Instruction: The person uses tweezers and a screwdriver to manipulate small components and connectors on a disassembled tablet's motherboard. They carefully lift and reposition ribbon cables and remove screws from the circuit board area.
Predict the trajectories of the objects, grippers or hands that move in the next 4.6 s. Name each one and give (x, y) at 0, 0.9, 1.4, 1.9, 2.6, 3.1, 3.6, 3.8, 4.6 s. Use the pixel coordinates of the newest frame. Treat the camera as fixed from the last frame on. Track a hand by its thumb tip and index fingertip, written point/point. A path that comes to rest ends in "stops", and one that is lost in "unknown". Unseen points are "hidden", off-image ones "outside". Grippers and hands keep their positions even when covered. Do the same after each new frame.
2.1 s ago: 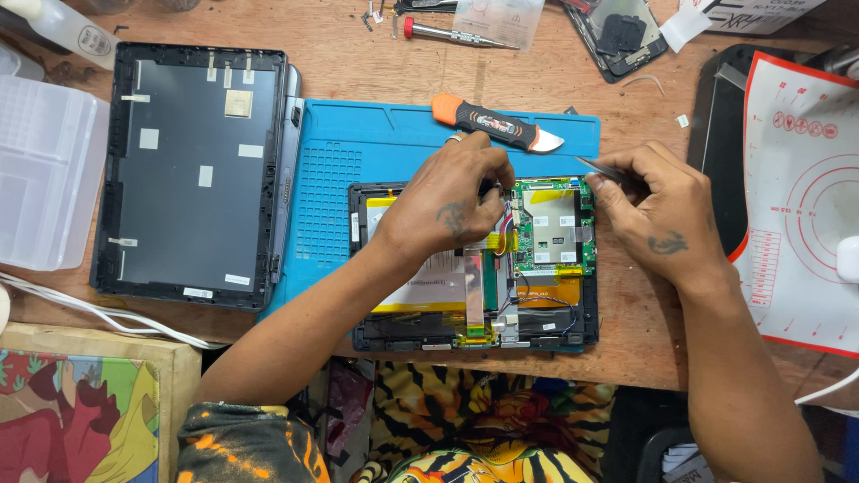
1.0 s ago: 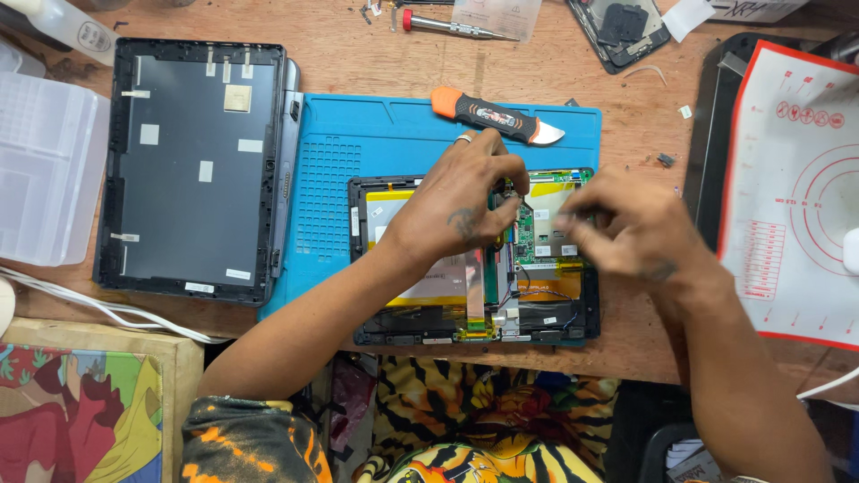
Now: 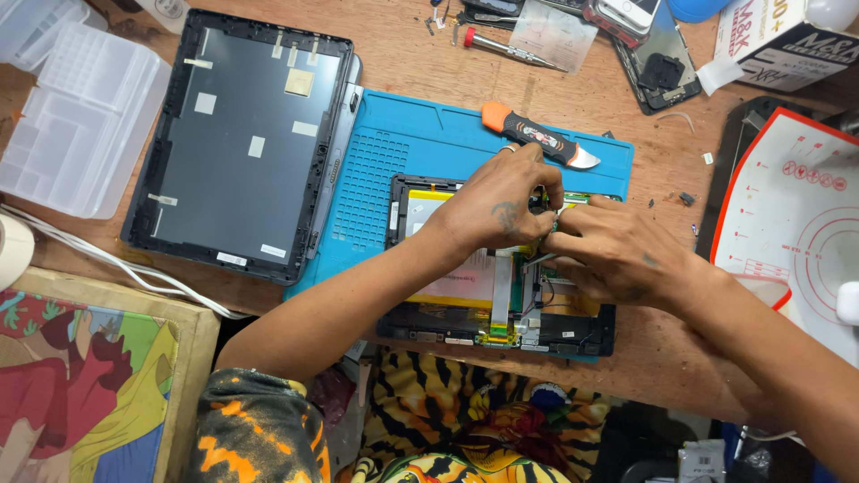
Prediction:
metal tweezers: (544, 258) (564, 277) hidden hidden (553, 258) (544, 253) stops
right hand: (559, 268)/(550, 250) (584, 260)/(558, 248) (586, 254)/(551, 247) (586, 247)/(558, 244) (555, 263)/(563, 249) (550, 262)/(571, 247) (550, 260)/(569, 237) (551, 257)/(569, 236) (543, 253)/(564, 237)

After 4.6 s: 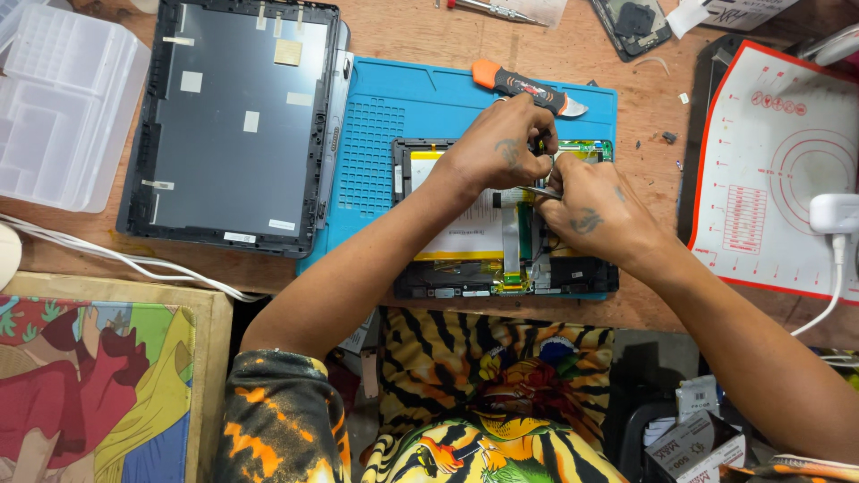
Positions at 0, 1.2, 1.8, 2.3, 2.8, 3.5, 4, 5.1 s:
metal tweezers: (544, 193) (637, 200) (637, 199) (634, 202) (631, 199) (630, 200) (625, 200) (658, 169)
left hand: (544, 162)/(544, 150) (520, 180)/(516, 166) (527, 200)/(519, 184) (516, 180)/(505, 178) (514, 173)/(506, 173) (511, 173)/(505, 176) (513, 174)/(509, 177) (544, 182)/(513, 172)
right hand: (542, 198)/(560, 182) (617, 193)/(622, 182) (617, 188)/(620, 180) (609, 191)/(613, 184) (606, 187)/(610, 180) (607, 186)/(611, 180) (604, 186)/(606, 180) (649, 188)/(678, 145)

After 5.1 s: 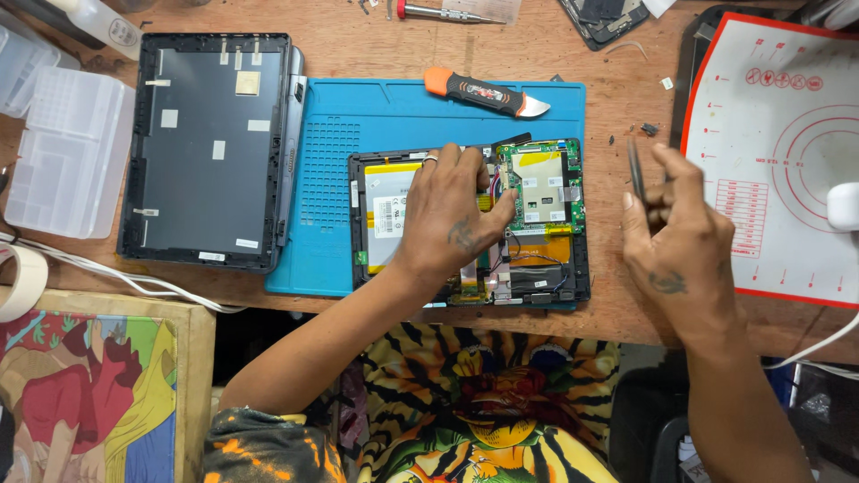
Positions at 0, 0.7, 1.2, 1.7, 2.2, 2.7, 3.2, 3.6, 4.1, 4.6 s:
metal tweezers: (636, 174) (610, 198) (609, 200) (610, 200) (608, 199) (603, 197) (606, 199) (610, 206) (624, 253) (602, 250)
left hand: (510, 196)/(479, 188) (519, 194)/(511, 176) (547, 221)/(550, 212) (541, 253)/(581, 238) (547, 255)/(595, 221) (575, 239)/(581, 222) (577, 240)/(564, 231) (575, 234)/(566, 225) (574, 233)/(562, 219) (534, 253)/(562, 224)
right hand: (628, 196)/(656, 147) (600, 223)/(605, 202) (594, 232)/(604, 212) (609, 221)/(618, 201) (611, 217)/(616, 206) (612, 215)/(618, 206) (613, 214)/(620, 198) (616, 215)/(623, 200) (632, 267)/(633, 247) (628, 273)/(618, 249)

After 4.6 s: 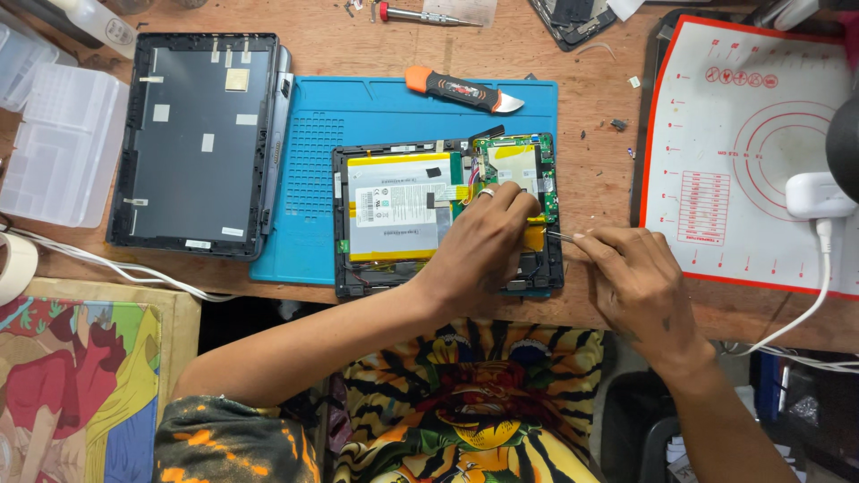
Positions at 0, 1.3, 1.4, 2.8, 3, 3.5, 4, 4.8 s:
metal tweezers: (569, 237) (561, 232) (562, 232) (543, 242) (541, 237) (563, 214) (551, 238) (550, 228)
left hand: (505, 240)/(530, 212) (518, 271)/(534, 237) (517, 273)/(533, 237) (517, 271)/(528, 238) (519, 272)/(529, 237) stops
right hand: (594, 259)/(582, 235) (581, 246)/(570, 226) (583, 243)/(571, 225) (554, 239)/(545, 223) (553, 236)/(547, 220) (566, 214)/(565, 202) (558, 238)/(544, 225) (546, 231)/(548, 219)

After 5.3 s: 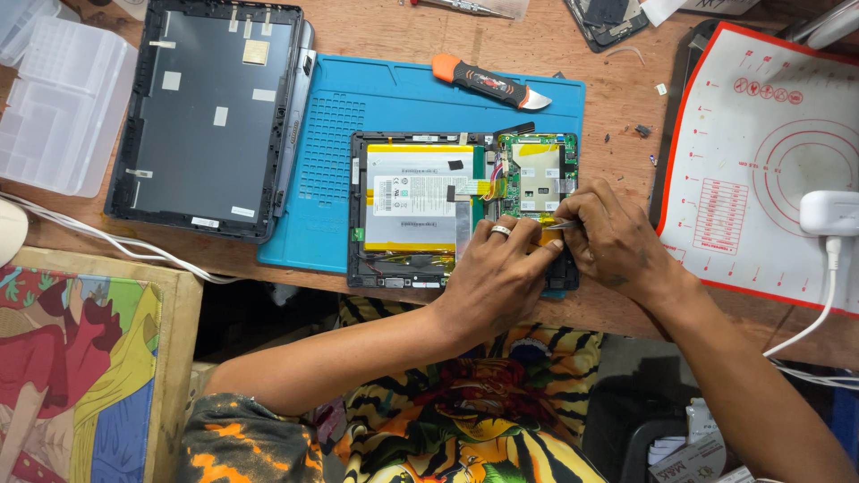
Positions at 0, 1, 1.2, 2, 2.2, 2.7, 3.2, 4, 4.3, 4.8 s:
metal tweezers: (564, 225) (583, 215) (572, 222) (608, 235) (618, 239) (637, 227) (622, 199) (575, 224) (548, 221) (534, 218)
small piece of yellow tape: (548, 220) (551, 219) (535, 220) (444, 210) (444, 212) (435, 214) (425, 213) stops
left hand: (541, 272)/(555, 238) (544, 262)/(540, 250) (541, 247)/(517, 218) (433, 204)/(439, 203) (427, 219)/(433, 219) (444, 262)/(439, 219) (461, 247)/(451, 230) (485, 227)/(499, 211) stops
right hand: (565, 225)/(567, 213) (570, 210)/(577, 205) (568, 219)/(571, 213) (581, 219)/(585, 209) (588, 214)/(595, 207) (597, 211)/(605, 202) (617, 209)/(640, 168) (577, 217)/(561, 203) (571, 227)/(564, 209) (550, 224)/(543, 214)

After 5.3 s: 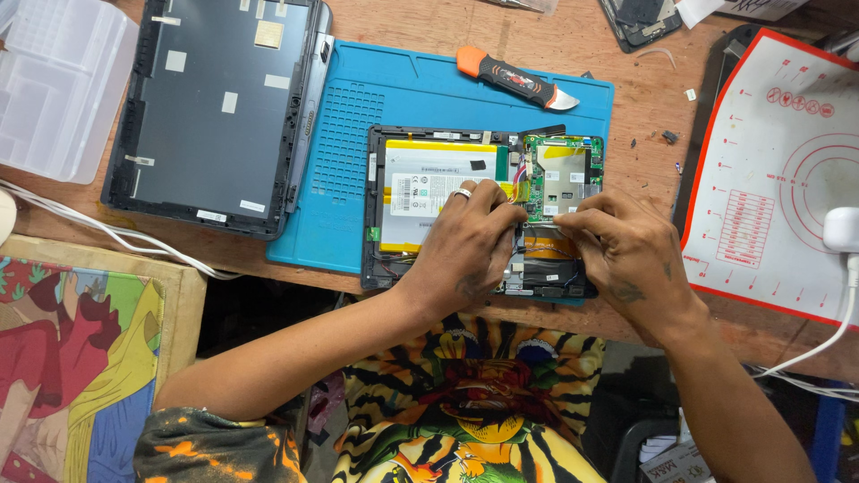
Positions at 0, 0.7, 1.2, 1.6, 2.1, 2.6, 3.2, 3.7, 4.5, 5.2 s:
metal tweezers: (553, 224) (552, 225) (549, 223) (546, 224) (545, 228) (548, 228) (555, 244) (585, 271) (631, 235) (628, 224)
left hand: (507, 233)/(516, 218) (507, 233)/(518, 215) (505, 233)/(517, 215) (505, 233)/(516, 215) (507, 235)/(518, 217) (516, 233)/(517, 220) (517, 235)/(531, 214) (536, 273)/(527, 263) (532, 261)/(557, 233) (534, 286)/(558, 255)
right hand: (570, 232)/(560, 220) (568, 226)/(554, 214) (567, 226)/(556, 215) (569, 231)/(552, 216) (576, 235)/(558, 220) (568, 232)/(559, 219) (566, 250)/(563, 234) (607, 286)/(604, 265) (623, 250)/(636, 228) (619, 243)/(637, 227)

